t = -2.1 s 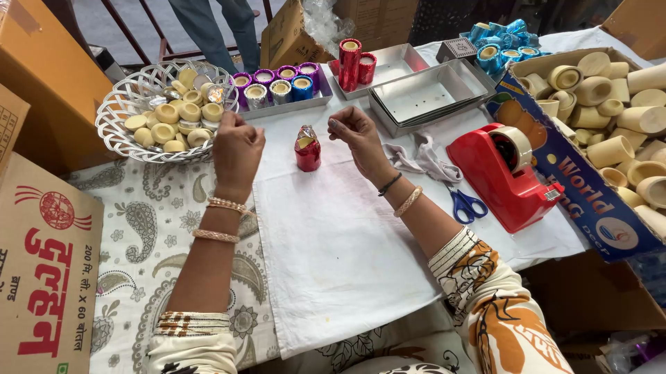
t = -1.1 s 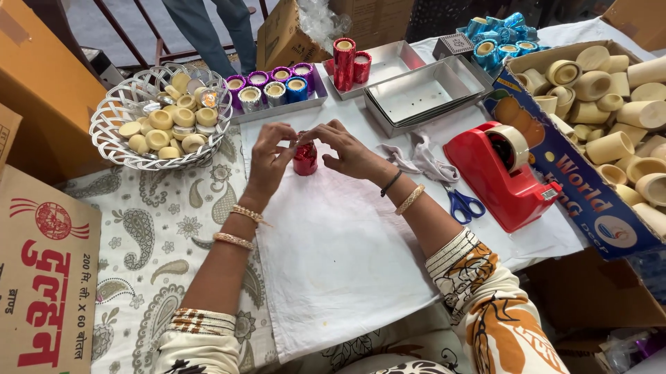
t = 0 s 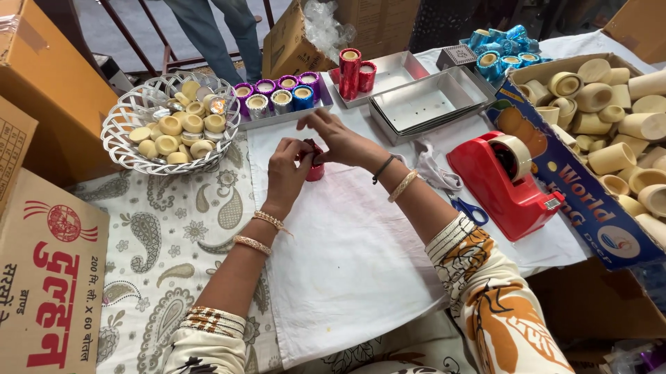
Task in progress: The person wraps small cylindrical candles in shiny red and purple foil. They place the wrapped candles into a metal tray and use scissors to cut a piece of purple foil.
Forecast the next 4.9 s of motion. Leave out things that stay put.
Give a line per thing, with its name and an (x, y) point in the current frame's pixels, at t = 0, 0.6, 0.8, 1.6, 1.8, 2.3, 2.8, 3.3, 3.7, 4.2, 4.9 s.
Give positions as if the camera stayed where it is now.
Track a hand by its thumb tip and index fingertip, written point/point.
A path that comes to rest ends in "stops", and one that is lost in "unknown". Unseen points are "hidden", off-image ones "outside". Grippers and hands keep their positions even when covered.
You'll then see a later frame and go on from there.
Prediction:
left hand: (311, 155)/(308, 149) (321, 172)/(314, 164) (320, 173)/(313, 165) (292, 163)/(292, 156) (297, 168)/(299, 160) (310, 176)/(306, 162) (310, 173)/(304, 165) (308, 173)/(305, 163) (308, 174)/(306, 163) (309, 172)/(304, 164) (314, 169)/(300, 146)
right hand: (314, 159)/(298, 128) (310, 157)/(304, 134) (318, 142)/(314, 129) (321, 170)/(316, 161) (319, 171)/(315, 161) (317, 171)/(316, 162) (310, 149)/(306, 139) (309, 137)/(307, 125) (310, 144)/(305, 135) (310, 151)/(304, 145) (304, 152)/(309, 147)

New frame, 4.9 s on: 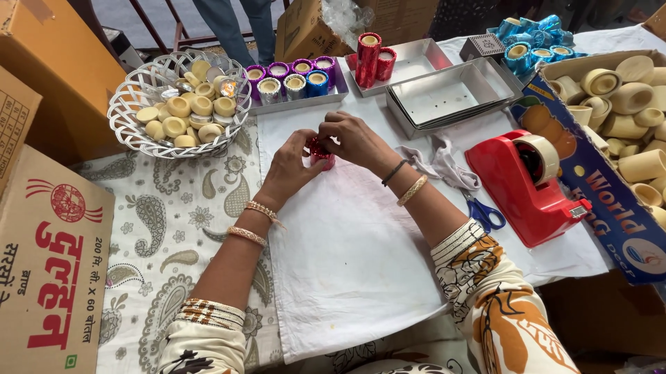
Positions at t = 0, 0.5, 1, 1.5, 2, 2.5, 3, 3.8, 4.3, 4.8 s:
strip of clear tape: hidden hidden hidden hidden hidden hidden hidden (561, 173) (574, 191) (578, 210)
left hand: (329, 160)/(317, 136) (330, 159)/(320, 144) (324, 161)/(321, 146) (332, 159)/(324, 152) (329, 158)/(322, 152) stops
right hand: (321, 142)/(326, 137) (332, 157)/(327, 147) (326, 154)/(329, 149) (325, 146)/(333, 145) (332, 125)/(331, 130) (406, 118)/(403, 119) (585, 183)/(584, 180) (575, 179)/(578, 183) (591, 191)/(607, 188) (584, 209)/(603, 207)

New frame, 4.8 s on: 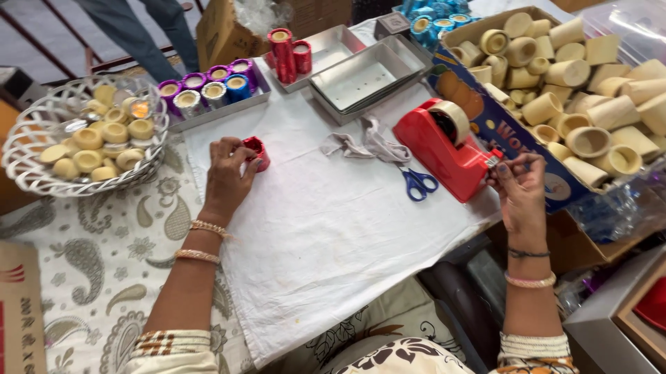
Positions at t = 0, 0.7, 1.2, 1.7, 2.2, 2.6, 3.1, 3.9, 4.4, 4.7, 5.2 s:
strip of clear tape: (497, 166) (496, 191) (279, 153) hidden hidden hidden hidden hidden hidden hidden hidden
left hand: (261, 162)/(254, 156) (266, 165)/(259, 157) (264, 167)/(261, 157) (266, 165)/(261, 156) (266, 163)/(253, 147) (266, 163)/(256, 153) (264, 164)/(257, 153) (267, 161)/(253, 138) (264, 164)/(257, 150) (262, 165)/(255, 146) (252, 160)/(243, 135)
right hand: (501, 164)/(516, 159) (501, 181)/(514, 190) (277, 156)/(283, 139) (260, 151)/(268, 138) (263, 151)/(267, 145) (268, 156)/(267, 150) (274, 146)/(266, 145) (261, 136)/(260, 135) (260, 142)/(261, 133) (271, 121)/(270, 123) (269, 149)/(265, 141)

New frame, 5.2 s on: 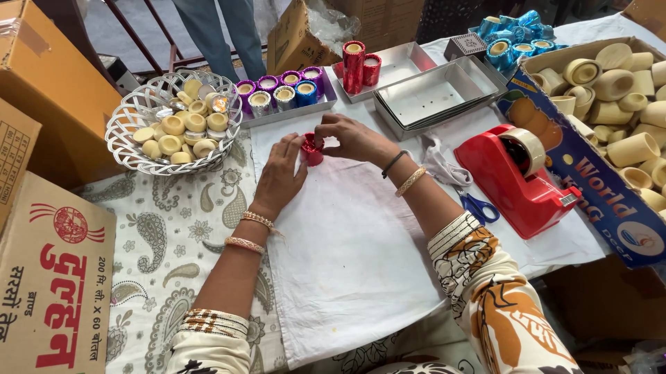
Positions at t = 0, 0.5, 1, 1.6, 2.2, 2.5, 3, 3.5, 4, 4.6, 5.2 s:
left hand: (305, 162)/(302, 137) (315, 167)/(301, 131) (314, 173)/(307, 135) (310, 171)/(310, 144) (315, 172)/(311, 146) (315, 171)/(311, 147) (297, 137)/(294, 127) (280, 131)/(281, 128) (275, 132)/(276, 135) (270, 132)/(269, 129) (282, 133)/(280, 133)
right hand: (323, 154)/(320, 145) (320, 148)/(315, 145) (316, 137)/(314, 134) (324, 150)/(321, 138) (324, 152)/(316, 144) (323, 140)/(316, 135) (312, 120)/(294, 125) (300, 130)/(280, 124) (291, 142)/(276, 130) (329, 98)/(314, 101) (310, 120)/(293, 122)

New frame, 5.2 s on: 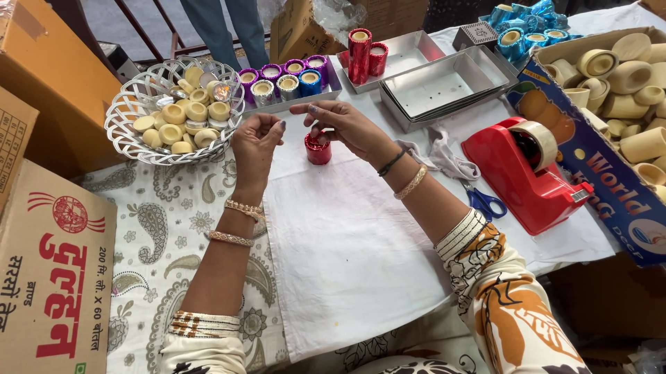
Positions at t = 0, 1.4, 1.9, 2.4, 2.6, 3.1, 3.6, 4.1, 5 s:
left hand: (284, 122)/(281, 122) (267, 141)/(266, 140) (287, 126)/(287, 121) (280, 139)/(278, 137) (253, 155)/(254, 155) (263, 177)/(261, 176) (256, 169)/(262, 169) (260, 162)/(267, 165) (271, 148)/(267, 147)
right hand: (312, 109)/(295, 110) (321, 101)/(304, 97) (301, 121)/(288, 125) (315, 111)/(304, 114) (326, 97)/(315, 100) (321, 126)/(317, 122) (317, 124)/(314, 127) (324, 141)/(316, 136) (312, 124)/(308, 121)

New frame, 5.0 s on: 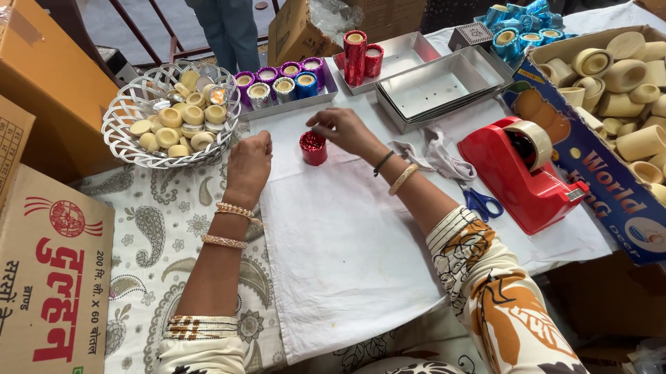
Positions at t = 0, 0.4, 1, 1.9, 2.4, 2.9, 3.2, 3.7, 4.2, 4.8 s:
small white tealight candle: hidden hidden hidden hidden hidden hidden hidden (230, 96) (309, 147) (309, 147)
left hand: (272, 153)/(268, 151) (297, 148)/(295, 137) (297, 141)/(291, 144) (313, 165)/(311, 145) (313, 166)/(311, 146) (222, 105)/(220, 97) (220, 111)/(221, 89) (228, 99)/(225, 95) (306, 152)/(302, 146) (305, 154)/(305, 151)
right hand: (313, 128)/(309, 126) (314, 141)/(312, 136) (311, 141)/(313, 136) (323, 155)/(314, 143) (322, 158)/(322, 148) (319, 159)/(320, 150) (320, 161)/(317, 151) (323, 136)/(315, 129) (320, 127)/(318, 126) (318, 139)/(315, 139)

